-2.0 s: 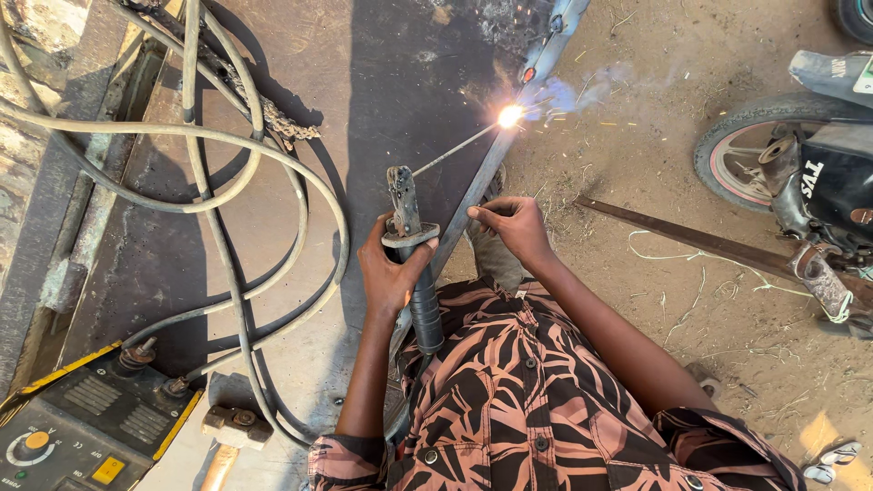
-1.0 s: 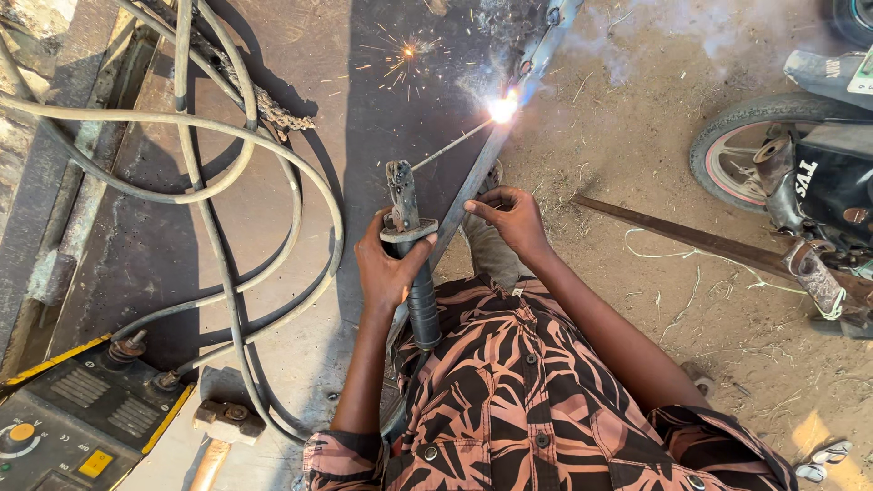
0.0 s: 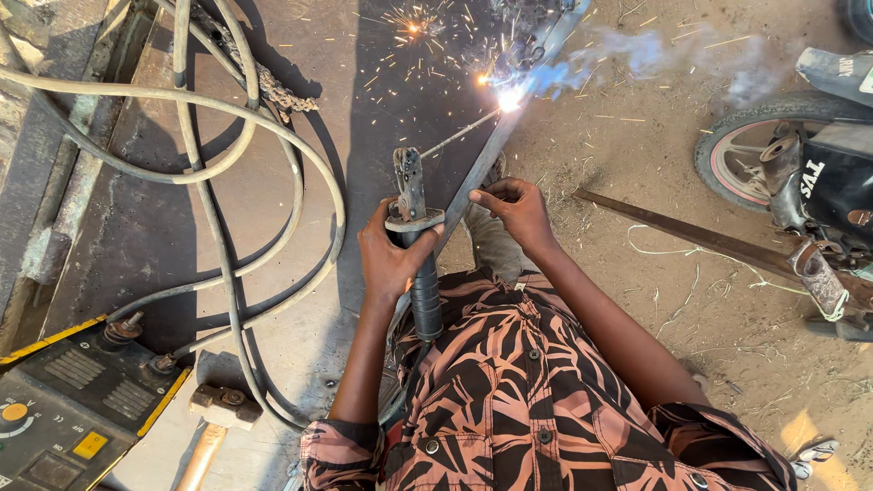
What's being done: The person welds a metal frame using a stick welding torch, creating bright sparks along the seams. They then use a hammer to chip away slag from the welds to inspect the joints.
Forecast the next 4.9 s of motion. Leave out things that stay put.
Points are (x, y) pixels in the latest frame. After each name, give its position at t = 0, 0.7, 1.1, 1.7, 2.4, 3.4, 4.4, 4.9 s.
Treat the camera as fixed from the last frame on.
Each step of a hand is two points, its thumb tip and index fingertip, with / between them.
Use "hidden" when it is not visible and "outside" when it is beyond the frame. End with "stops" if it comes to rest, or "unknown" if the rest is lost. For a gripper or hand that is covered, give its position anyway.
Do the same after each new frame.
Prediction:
stick welding electrode holder: (416, 236) (415, 236) (419, 233) (331, 303) (345, 300) (372, 282) (394, 276) (377, 270)
left hand: (438, 228)/(415, 203) (437, 227)/(416, 208) (438, 226)/(416, 201) (351, 293)/(331, 269) (367, 291)/(342, 266) (384, 272)/(368, 253) (409, 267)/(395, 251) (389, 249)/(384, 244)
right hand: (473, 197)/(481, 199) (474, 197)/(484, 201) (478, 195)/(488, 203) (478, 185)/(484, 189) (475, 175)/(477, 171) (458, 214)/(461, 218) (461, 220)/(469, 230) (453, 223)/(462, 230)

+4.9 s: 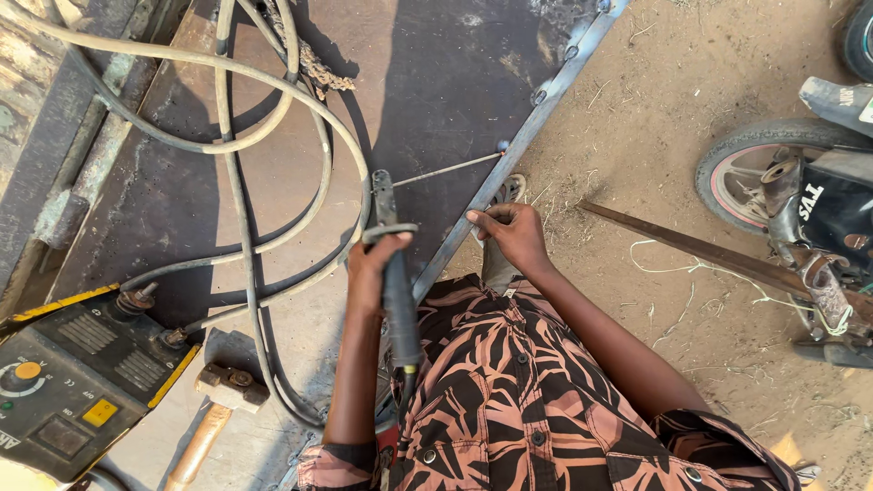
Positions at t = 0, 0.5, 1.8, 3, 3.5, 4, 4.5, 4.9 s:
stick welding electrode holder: (393, 259) (406, 261) (410, 235) (422, 237) (427, 236) (427, 239) (470, 209) (437, 213)
left hand: (408, 237)/(400, 234) (424, 253)/(397, 227) (428, 222)/(407, 206) (444, 230)/(423, 209) (445, 226)/(425, 209) (449, 229)/(422, 203) (497, 207)/(458, 177) (457, 191)/(440, 183)
right hand: (469, 218)/(477, 227) (471, 220)/(470, 230) (486, 212)/(486, 215) (489, 214)/(490, 221) (489, 213)/(489, 220) (490, 213)/(490, 220) (489, 212)/(487, 216) (482, 216)/(485, 219)

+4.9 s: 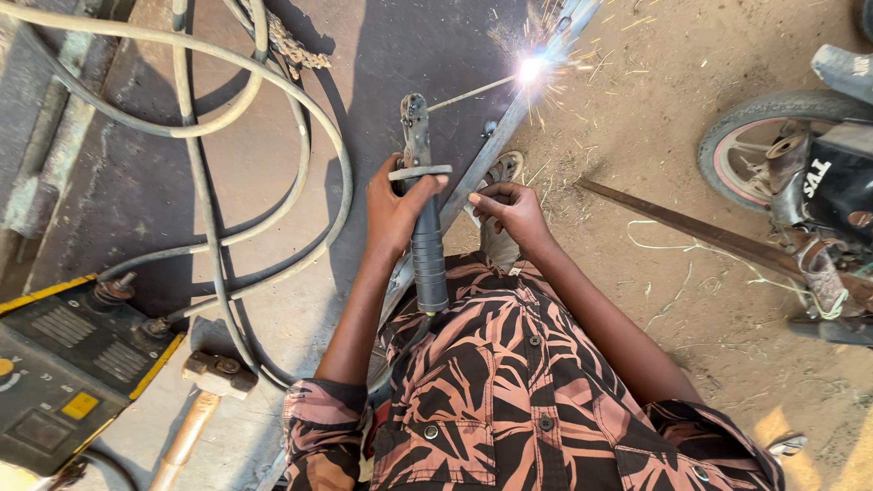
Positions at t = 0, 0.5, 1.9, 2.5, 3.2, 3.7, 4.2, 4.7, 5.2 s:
stick welding electrode holder: (423, 198) (415, 224) (408, 238) (408, 239) (411, 236) (409, 237) (417, 242) stops
left hand: (443, 175)/(427, 166) (447, 220)/(420, 186) (438, 234)/(409, 200) (434, 235)/(407, 202) (439, 232)/(410, 199) (438, 234)/(409, 201) (440, 245)/(412, 202) (441, 237)/(416, 211) (439, 239)/(416, 209)

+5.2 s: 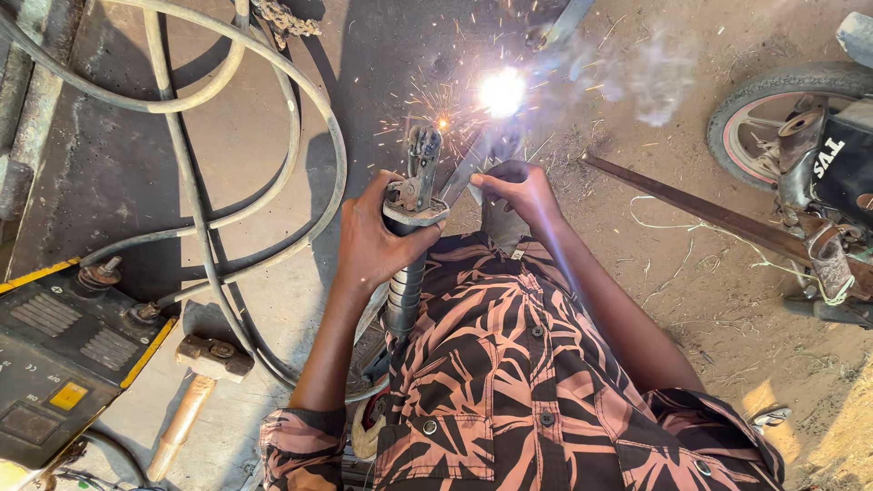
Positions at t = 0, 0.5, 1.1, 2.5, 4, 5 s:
stick welding electrode holder: (412, 228) (410, 225) (407, 222) (401, 218) (369, 285) (392, 256)
left hand: (437, 224)/(414, 192) (438, 225)/(409, 191) (431, 221)/(405, 187) (424, 211)/(407, 186) (385, 280)/(356, 243) (410, 249)/(396, 229)
right hand: (476, 182)/(485, 183) (477, 181)/(485, 184) (477, 182)/(485, 184) (478, 181)/(488, 185) (481, 189)/(484, 189) (525, 201)/(528, 202)

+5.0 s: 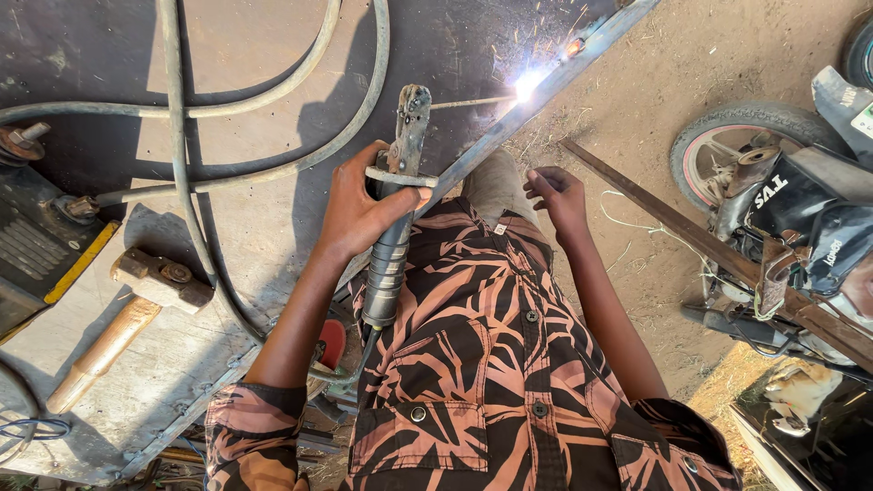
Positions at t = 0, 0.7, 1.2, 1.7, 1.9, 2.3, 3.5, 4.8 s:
stick welding electrode holder: (397, 200) (399, 198) (395, 200) (393, 198) (392, 197) (392, 195) (475, 211) (643, 224)
wooden-handled hammer: (136, 315) (136, 315) (136, 315) (136, 315) (136, 315) (136, 315) (136, 315) (270, 325)
left hand: (422, 197)/(404, 171) (427, 194)/(408, 167) (424, 194)/(404, 164) (421, 197)/(398, 158) (417, 197)/(394, 155) (421, 193)/(398, 160) (508, 220)/(441, 155) (304, 337)/(290, 320)
right hand: (528, 172)/(527, 174) (532, 179)/(531, 178) (535, 176)/(535, 175) (531, 180)/(530, 176) (529, 180)/(528, 178) (530, 180)/(530, 178) (492, 256)/(463, 203) (622, 226)/(613, 230)

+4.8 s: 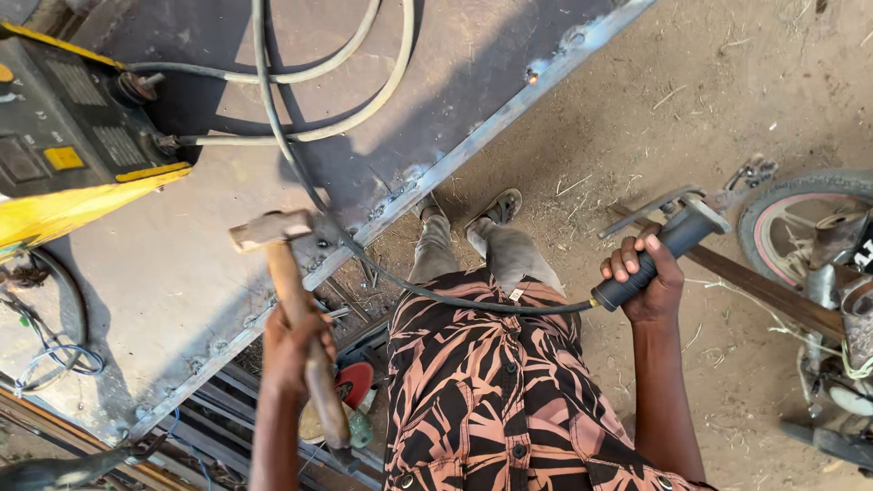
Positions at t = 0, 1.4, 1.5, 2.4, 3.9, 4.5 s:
stick welding electrode holder: (675, 237) (631, 238) (637, 235) (643, 224) (605, 211) (615, 223)
wooden-handled hammer: (292, 300) hidden hidden (227, 381) hidden (282, 191)
left hand: (320, 316)/(310, 299) (421, 383)/(323, 380) (366, 451)/outside (225, 490)/(198, 428) outside (334, 267)/(354, 269)
right hand: (652, 239)/(643, 246) (605, 245)/(601, 249) (607, 244)/(603, 247) (613, 237)/(610, 235) (570, 237)/(571, 227) (586, 237)/(584, 234)

